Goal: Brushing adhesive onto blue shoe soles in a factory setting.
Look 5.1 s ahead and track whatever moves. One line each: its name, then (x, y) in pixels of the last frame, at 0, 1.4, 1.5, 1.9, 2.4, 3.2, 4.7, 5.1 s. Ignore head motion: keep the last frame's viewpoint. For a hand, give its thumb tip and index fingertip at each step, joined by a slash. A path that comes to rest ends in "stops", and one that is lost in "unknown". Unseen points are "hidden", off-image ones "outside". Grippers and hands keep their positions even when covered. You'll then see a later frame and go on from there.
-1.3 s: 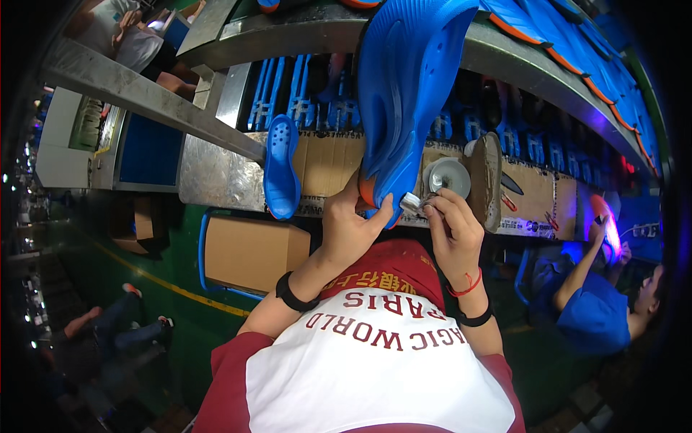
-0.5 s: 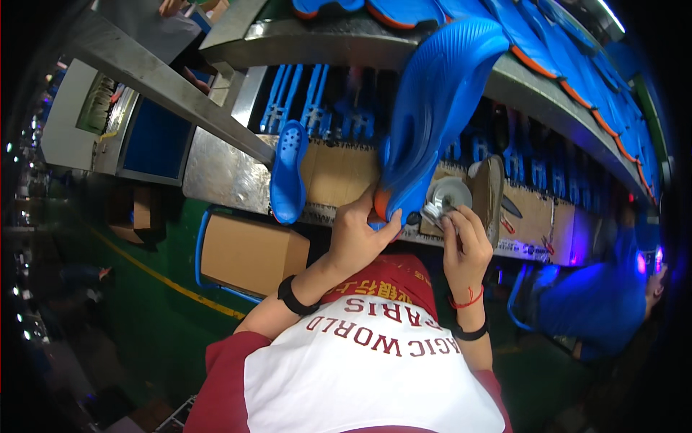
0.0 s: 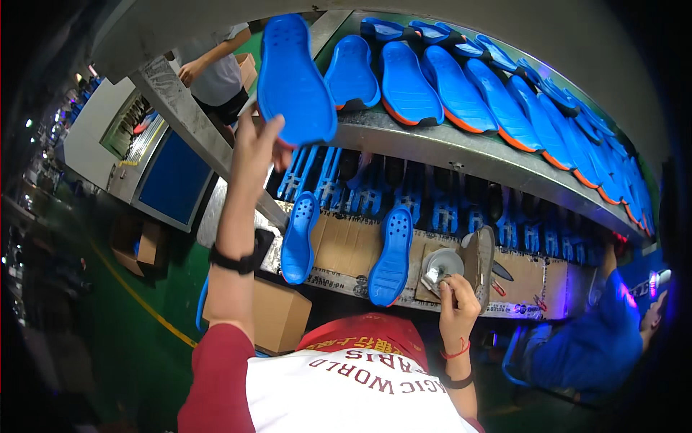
blue shoe sole: hidden (369, 241) (369, 237) (406, 210) (425, 209) hidden (404, 207) (405, 206)
small adhesive brush: (435, 278) (437, 268) (436, 269) (430, 279) (410, 280) (416, 279) (412, 240) (427, 233)
left hand: (283, 119)/(276, 105) (356, 293)/(356, 264) (358, 292)/(359, 261) (387, 272)/(385, 246) (388, 270)/(385, 239) unknown
right hand: (446, 285)/(449, 282) (441, 274)/(443, 272) (442, 274)/(443, 273) (440, 288)/(443, 284) (420, 288)/(422, 282) (427, 285)/(430, 278) (420, 271)/(415, 252) (430, 259)/(429, 246)

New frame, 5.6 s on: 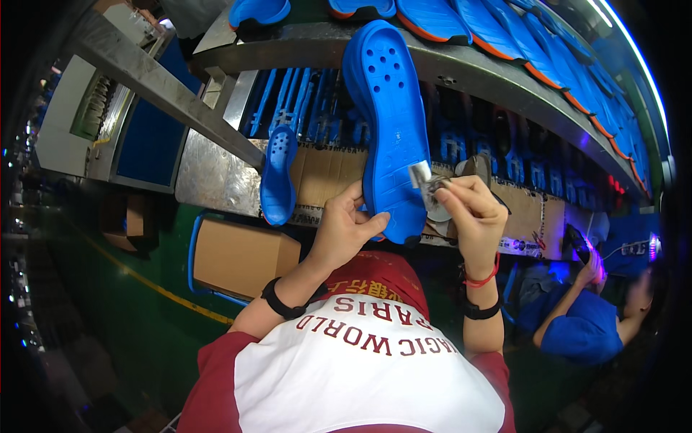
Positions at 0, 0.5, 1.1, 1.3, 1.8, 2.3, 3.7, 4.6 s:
small adhesive brush: (425, 178) (419, 181) (425, 159) (417, 164) (405, 176) hidden (402, 175) (411, 177)
right hand: (437, 198)/(440, 183) (435, 197)/(436, 184) (428, 185)/(430, 172) (420, 194)/(420, 177) (415, 202)/(417, 188) unknown

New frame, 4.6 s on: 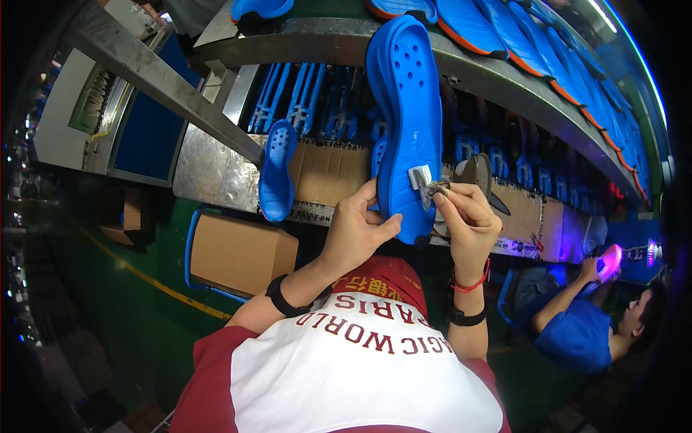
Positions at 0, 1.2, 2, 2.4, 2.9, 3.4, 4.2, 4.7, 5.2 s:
blue shoe sole: (409, 128) (394, 127) (361, 117) (385, 85) (393, 6) (397, 54) (393, 63) (352, 76) (364, 55)
small adhesive brush: (424, 182) (445, 198) (436, 209) (438, 211) (441, 214) (428, 210) (420, 212) stops
left hand: (398, 216)/(397, 179) (386, 215)/(383, 183) (360, 203)/(352, 167) (370, 169)/(350, 126) (386, 63)/(366, 28) (376, 156)/(357, 107) (374, 160)/(357, 111) (355, 164)/(338, 119) (351, 116)/(336, 90)
right hand: (439, 199)/(441, 188) (464, 205)/(462, 197) (456, 215)/(452, 210) (453, 214)/(451, 210) (458, 220)/(456, 217) (446, 217)/(444, 213) (436, 215)/(434, 212) (440, 215)/(438, 211) (435, 213)/(433, 211)

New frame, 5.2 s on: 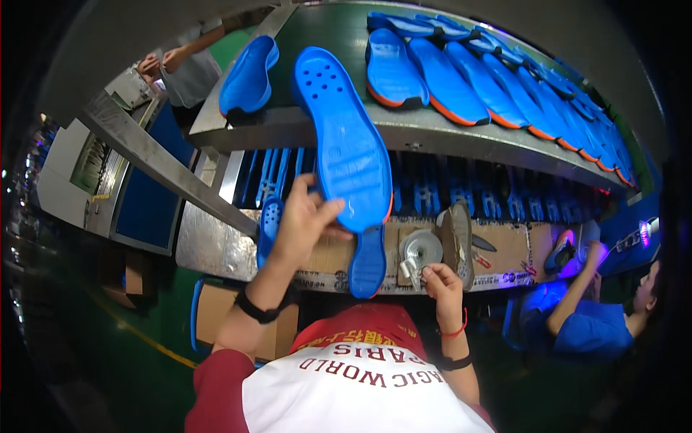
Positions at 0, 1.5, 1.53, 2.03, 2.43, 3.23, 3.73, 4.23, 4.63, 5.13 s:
blue shoe sole: (346, 143) (350, 46) stops
blue shoe sole: (268, 227) (268, 227) (268, 227) (270, 242) (272, 239) (348, 188) (351, 187) (355, 188) (358, 189) (352, 188)
small adhesive brush: (412, 271) (405, 263) (406, 262) (415, 251) (414, 252) (387, 264) (377, 267) (381, 266) (387, 266) (391, 265)
left hand: (340, 199)/(324, 174) (295, 96)/(284, 80) (294, 121)/(284, 103) (260, 273)/(255, 272) (287, 284)/(280, 262) (354, 261)/(340, 237) (353, 264)/(339, 238) stops
right hand: (427, 270)/(425, 269) (412, 268)/(414, 268) (413, 268)/(415, 267) (419, 254)/(422, 253) (418, 256)/(420, 254) (405, 270)/(405, 265) (394, 271)/(395, 265) (396, 270)/(398, 264) (402, 271)/(403, 264) (406, 271)/(407, 266)

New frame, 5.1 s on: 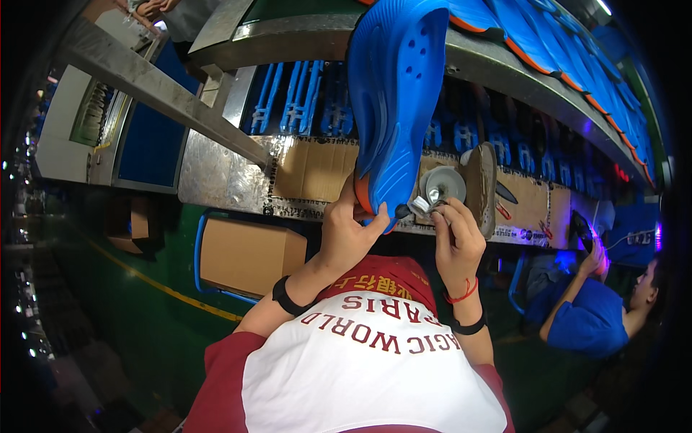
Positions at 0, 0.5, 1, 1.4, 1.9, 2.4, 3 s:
blue shoe sole: (396, 110) (354, 12) outside stops
blue shoe sole: (388, 182) (388, 182) (388, 182) (385, 182) (342, 150) (390, 99) (422, 101)
small adhesive brush: (424, 206) (455, 201) (436, 194) (437, 191) (438, 190) (432, 199) (411, 202)
left hand: (385, 206)/(366, 167) (352, 85)/(332, 62) (302, 68)/(290, 53) (371, 210)/(361, 202) (357, 214)/(349, 181) (382, 192)/(368, 155) (388, 191)/(376, 150)
right hand: (439, 215)/(442, 209) (469, 210)/(470, 206) (442, 202)/(445, 200) (441, 196)/(443, 196) (442, 196)/(444, 195) (449, 209)/(451, 204) (429, 208)/(433, 201)

